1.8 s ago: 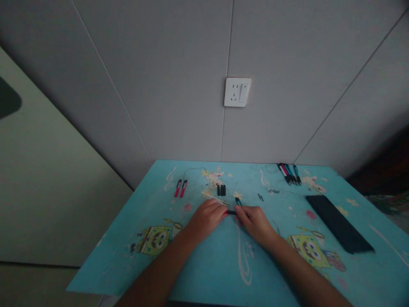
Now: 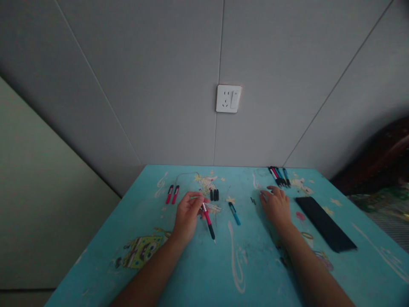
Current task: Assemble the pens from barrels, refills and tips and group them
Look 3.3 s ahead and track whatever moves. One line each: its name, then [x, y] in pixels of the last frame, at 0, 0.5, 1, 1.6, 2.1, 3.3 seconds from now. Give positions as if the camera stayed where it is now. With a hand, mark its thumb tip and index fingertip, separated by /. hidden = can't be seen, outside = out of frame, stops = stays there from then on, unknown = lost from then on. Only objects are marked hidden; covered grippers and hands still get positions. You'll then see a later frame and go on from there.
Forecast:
red pen with black grip: [208, 220] [207, 200] [209, 198] [212, 201] [211, 202] [210, 205]
left hand: [203, 198]/[201, 197] [192, 193]/[193, 189] [192, 194]/[194, 192] [194, 196]/[195, 194] [196, 197]/[197, 194] [203, 198]/[199, 190]
right hand: [264, 196]/[262, 191] [265, 194]/[262, 193] [235, 203]/[233, 202] [232, 206]/[230, 204] [233, 209]/[230, 206] [226, 217]/[222, 215]

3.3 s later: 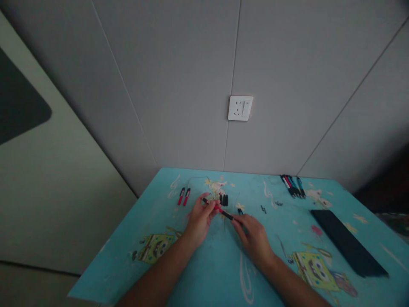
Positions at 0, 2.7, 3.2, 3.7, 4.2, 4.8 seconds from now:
red pen with black grip: [219, 210] [222, 223] stops
left hand: [213, 202]/[210, 194] [222, 211]/[215, 193] [223, 212]/[216, 193] [222, 211]/[216, 192] [223, 210]/[215, 192] [225, 214]/[220, 194]

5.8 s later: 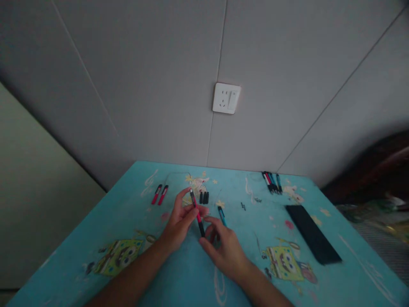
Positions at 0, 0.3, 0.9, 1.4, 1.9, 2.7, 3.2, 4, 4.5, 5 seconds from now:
red pen with black grip: [197, 214] [210, 204] [271, 182] stops
red pen barrel: [163, 194] [163, 194] [163, 194] [163, 194] [163, 194] [163, 194] [164, 193] [165, 190] [209, 213] [213, 217]
left hand: [197, 209]/[190, 190] [192, 202]/[185, 184] [177, 191]/[179, 187] [178, 191]/[180, 187] [180, 192]/[181, 187] [180, 192]/[181, 188] [162, 186]/[158, 177] [165, 194]/[164, 191] [201, 218]/[206, 213] [204, 222]/[208, 216]
right hand: [204, 241]/[204, 221] [218, 222]/[215, 215] [273, 192]/[276, 194] [271, 191]/[273, 190] [270, 190]/[271, 191] [283, 189]/[282, 191] unknown

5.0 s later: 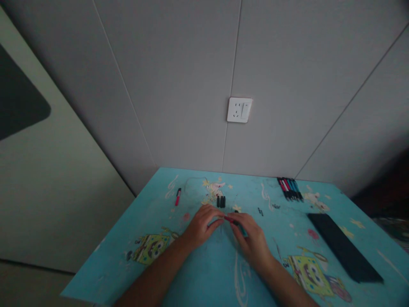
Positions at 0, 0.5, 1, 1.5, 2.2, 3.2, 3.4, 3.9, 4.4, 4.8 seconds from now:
red pen barrel: [230, 219] [229, 221] [229, 225] [231, 224] [229, 220] [231, 213] [232, 215] [236, 217] [249, 210] [237, 220]
small white pen clicker piece: hidden hidden hidden [206, 183] hidden [246, 209] [243, 212] hidden hidden hidden
left hand: [222, 223]/[225, 218] [223, 226]/[225, 220] [206, 191]/[209, 187] [207, 189]/[210, 185] [229, 219]/[230, 216] [228, 219]/[231, 216] [229, 221]/[232, 217] [233, 223]/[238, 220] [227, 217]/[234, 216] [234, 229]/[237, 216]
right hand: [234, 227]/[228, 218] [233, 229]/[228, 220] [231, 230]/[225, 221] [232, 229]/[225, 219] [231, 227]/[226, 220] [251, 215]/[248, 212] [248, 218]/[244, 213] [241, 219]/[240, 205] [256, 208]/[254, 200] [239, 225]/[239, 209]

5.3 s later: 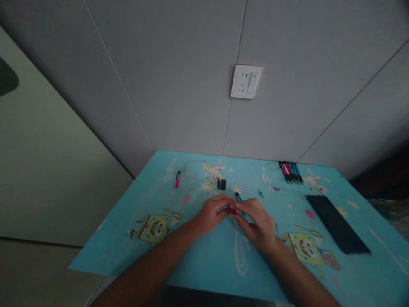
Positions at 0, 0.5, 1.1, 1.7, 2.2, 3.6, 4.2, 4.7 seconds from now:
red pen barrel: [232, 211] [219, 185] [205, 176] [208, 179] [212, 185] [223, 201] [220, 195] [219, 198]
white pen refill: hidden hidden [219, 197] [236, 186] [230, 191] [231, 201] [227, 193] [228, 194]
left hand: [233, 209]/[238, 207] [223, 194]/[224, 187] [208, 179]/[202, 170] [207, 181]/[210, 185] [214, 187]/[213, 190] [225, 203]/[226, 201] [219, 198]/[223, 196] [222, 199]/[222, 200]
right hand: [237, 216]/[234, 205] [235, 206]/[233, 196] [226, 202]/[228, 202] [250, 196]/[246, 195] [246, 200]/[241, 197] [239, 204]/[234, 203] [260, 193]/[260, 194] [262, 192]/[260, 190]

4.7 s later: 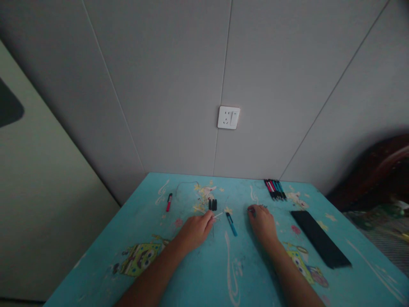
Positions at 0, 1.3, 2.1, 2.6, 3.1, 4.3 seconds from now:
white pen refill: [219, 215] [219, 219] [220, 220] [220, 225] [208, 207] hidden
black pen grip tip: [215, 205] [215, 205] [215, 205] [215, 205] [215, 204] [224, 211]
small pen spring: [251, 211] [229, 218] [229, 218] [224, 224] hidden hidden
left hand: [213, 221]/[213, 222] [215, 224]/[221, 217] [215, 226]/[222, 220] [217, 228]/[220, 227] [205, 212]/[206, 212] [210, 218]/[209, 220]
right hand: [251, 211]/[249, 209] [233, 221]/[228, 213] [233, 221]/[229, 216] [230, 225]/[226, 218] [218, 211]/[217, 201] [232, 215]/[226, 211]

